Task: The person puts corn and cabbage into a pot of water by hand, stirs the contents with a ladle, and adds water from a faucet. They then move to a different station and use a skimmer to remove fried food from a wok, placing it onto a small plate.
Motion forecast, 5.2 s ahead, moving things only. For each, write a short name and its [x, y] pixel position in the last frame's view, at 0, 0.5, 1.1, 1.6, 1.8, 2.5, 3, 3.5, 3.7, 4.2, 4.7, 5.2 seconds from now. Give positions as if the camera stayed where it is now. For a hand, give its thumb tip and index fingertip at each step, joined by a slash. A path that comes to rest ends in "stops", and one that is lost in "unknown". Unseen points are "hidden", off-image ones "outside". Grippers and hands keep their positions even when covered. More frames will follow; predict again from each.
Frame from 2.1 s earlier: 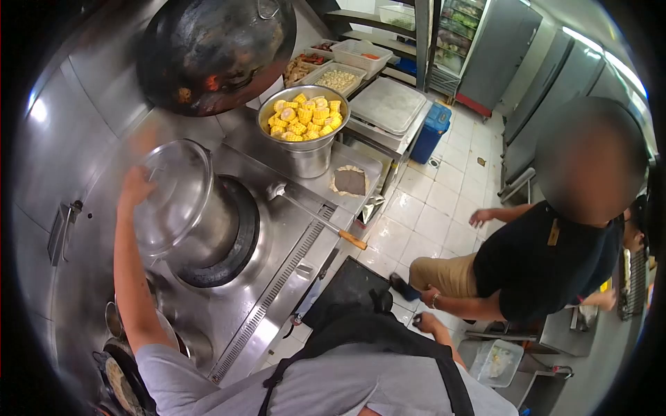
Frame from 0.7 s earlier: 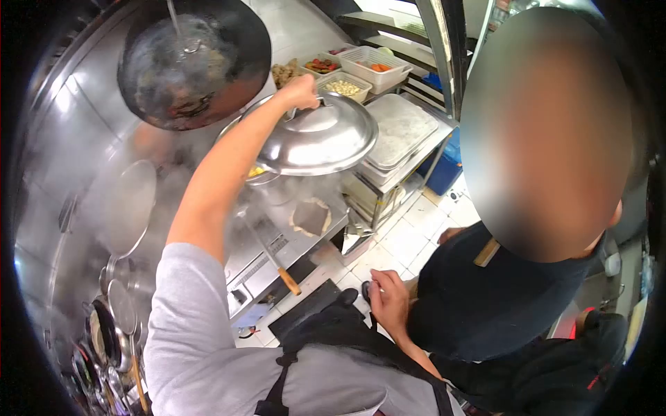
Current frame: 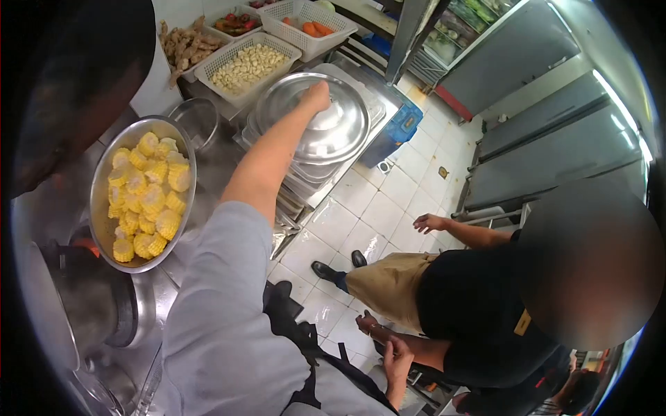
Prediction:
handful of corn cob pieces: hidden hidden hidden hidden [122, 223] [127, 193] [114, 193] hidden [50, 319] hidden hidden hidden
left hand: [323, 99]/[323, 92] [352, 144]/[349, 128] [287, 377]/[284, 366] [149, 330]/[135, 307] [127, 250]/[109, 211] [141, 215]/[127, 176] [124, 205]/[108, 176] unknown
right hand: [390, 343]/[391, 338] [366, 351]/[365, 350] [357, 317]/[360, 317] [256, 312]/[250, 280] [163, 261]/[144, 211] [142, 219]/[122, 175] [114, 202]/[114, 177] unknown

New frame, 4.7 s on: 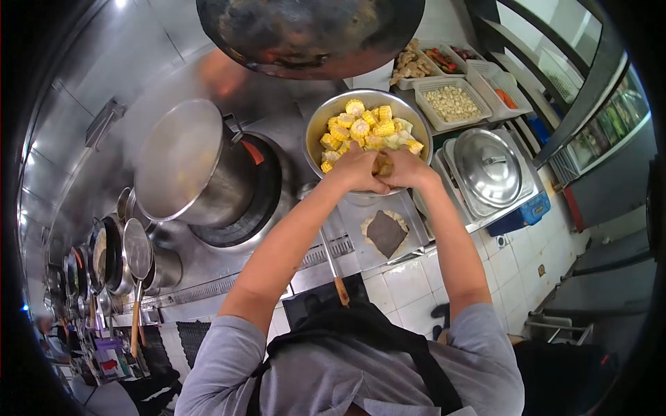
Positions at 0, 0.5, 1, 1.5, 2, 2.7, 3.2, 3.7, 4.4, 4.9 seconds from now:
handful of corn cob pieces: hidden [391, 163] [408, 134] [410, 136] [180, 159] hidden hidden hidden hidden hidden
handful of corn cob pieces: hidden hidden [383, 173] [378, 175] [333, 163] [252, 143] [188, 168] hidden hidden hidden
handful of corn cob pieces: hidden hidden hidden hidden hidden [380, 114] [380, 113] [386, 113] [241, 119] hidden
handful of corn cob pieces: hidden hidden hidden hidden hidden hidden [338, 127] [339, 126] [212, 148] hidden
left hand: [384, 194]/[377, 161] [384, 188]/[377, 168] [383, 186]/[379, 171] [368, 190]/[367, 180] [371, 183]/[365, 171] [262, 153]/[249, 150] [188, 151]/[183, 141] [336, 142]/[344, 136] [213, 161]/[208, 143] [177, 171]/[173, 149]
right hand: [379, 183]/[385, 157] [395, 175]/[386, 154] [410, 161]/[412, 143] [405, 148]/[415, 139] [185, 170]/[185, 156] [380, 144]/[356, 120] [371, 137]/[358, 118] [382, 118]/[388, 107] [233, 129]/[237, 114] [224, 126]/[219, 116]

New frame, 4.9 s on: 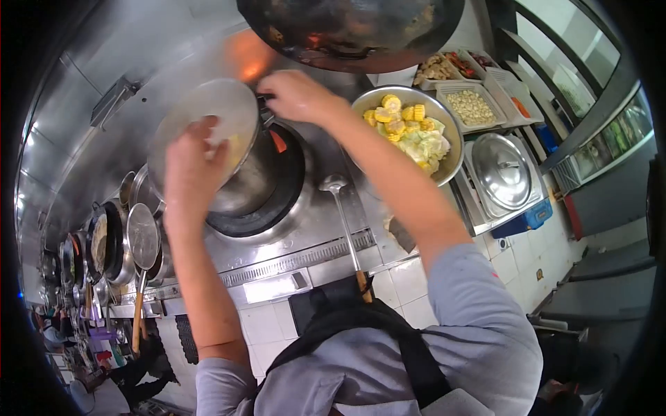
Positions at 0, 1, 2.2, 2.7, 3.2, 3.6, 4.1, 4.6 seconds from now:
handful of corn cob pieces: hidden [385, 158] [205, 156] hidden hidden hidden hidden hidden
handful of corn cob pieces: hidden [398, 171] [297, 127] hidden hidden hidden hidden hidden
left hand: [222, 146]/[217, 122] [372, 173]/[370, 167] [205, 161]/[204, 144] [245, 127]/[243, 105] [399, 135]/[392, 115] [387, 126]/[378, 105] [383, 133]/[371, 121] [386, 129]/[371, 117]
right hand: [272, 104]/[265, 94] [406, 178]/[387, 151] [292, 134]/[285, 107] [270, 102]/[269, 89] [413, 124]/[410, 109] [404, 114]/[405, 99] [388, 120]/[389, 103] [386, 114]/[383, 104]

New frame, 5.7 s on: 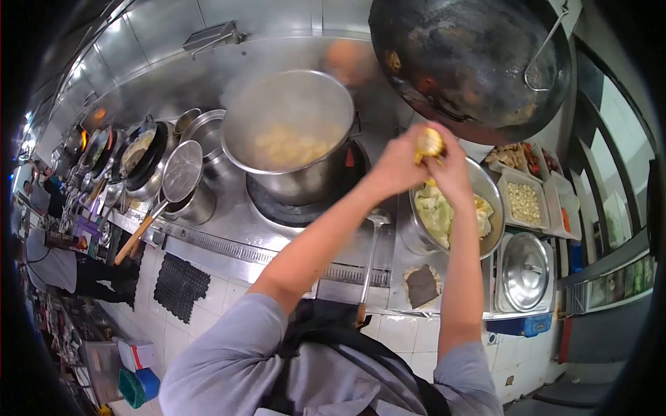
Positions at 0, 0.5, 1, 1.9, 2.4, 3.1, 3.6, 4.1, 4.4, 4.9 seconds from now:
corn cob piece: hidden [450, 181] [449, 176] [448, 169] [293, 116] hidden hidden hidden hidden hidden
corn cob piece: [461, 242] [461, 242] [461, 242] [463, 233] [329, 122] hidden hidden hidden hidden hidden
left hand: [430, 164]/[427, 127] [322, 100]/[325, 71] [441, 182]/[449, 178] [451, 161]/[451, 160] [294, 99]/[298, 86] [426, 228]/[424, 224] [426, 227]/[428, 226] [428, 226]/[427, 229] [397, 245]/[399, 245] [259, 341]/[256, 339]
right hand: [430, 157]/[430, 124] [359, 115]/[358, 105] [476, 206]/[471, 198] [458, 241]/[471, 227] [325, 131]/[332, 118] [478, 205]/[475, 200] [477, 205]/[472, 200] [473, 218]/[470, 213] [519, 235]/[519, 229] [536, 267]/[535, 269]

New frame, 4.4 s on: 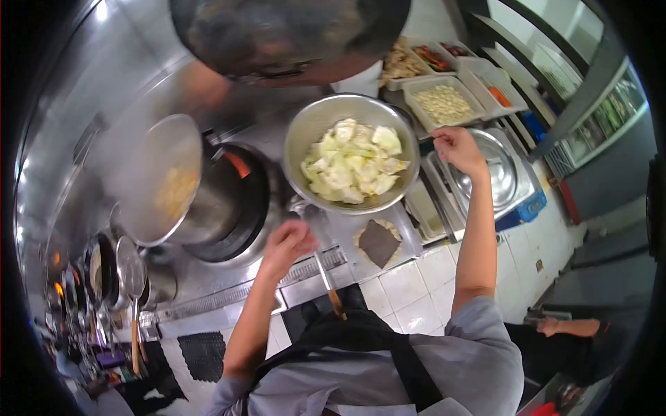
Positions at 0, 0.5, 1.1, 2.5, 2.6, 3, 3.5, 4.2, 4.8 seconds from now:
steel ladle with wooden handle: [319, 262] [319, 262] [319, 262] [162, 185] [168, 180] [182, 168] [150, 206] [182, 162] [173, 211]
left hand: [301, 232]/[305, 231] [271, 369]/[269, 368] [251, 350]/[256, 350] [140, 223]/[142, 222] stops
right hand: [438, 144]/[435, 138] [493, 158]/[494, 160] [357, 271]/[356, 254] [184, 193]/[162, 182] [184, 183]/[163, 176] [181, 180]/[185, 168] [144, 229]/[149, 201] [189, 163]/[179, 156] [169, 224]/[175, 215]

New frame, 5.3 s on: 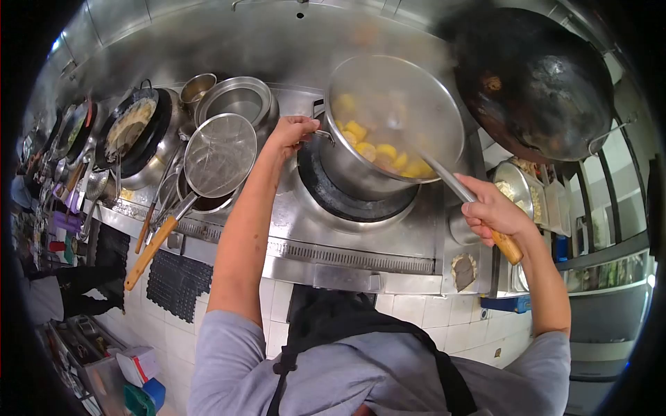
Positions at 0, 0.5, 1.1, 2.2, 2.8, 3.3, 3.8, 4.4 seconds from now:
steel ladle with wooden handle: [445, 175] [480, 177] [404, 166] [470, 153] [493, 169] [475, 152] [434, 122] [442, 150]
right hand: [467, 211]/[453, 178] [537, 244]/[524, 195] [445, 194]/[423, 162] [533, 180]/[502, 154] [548, 184]/[519, 167] [501, 199]/[497, 165] [467, 142]/[446, 120] [470, 161]/[462, 148]

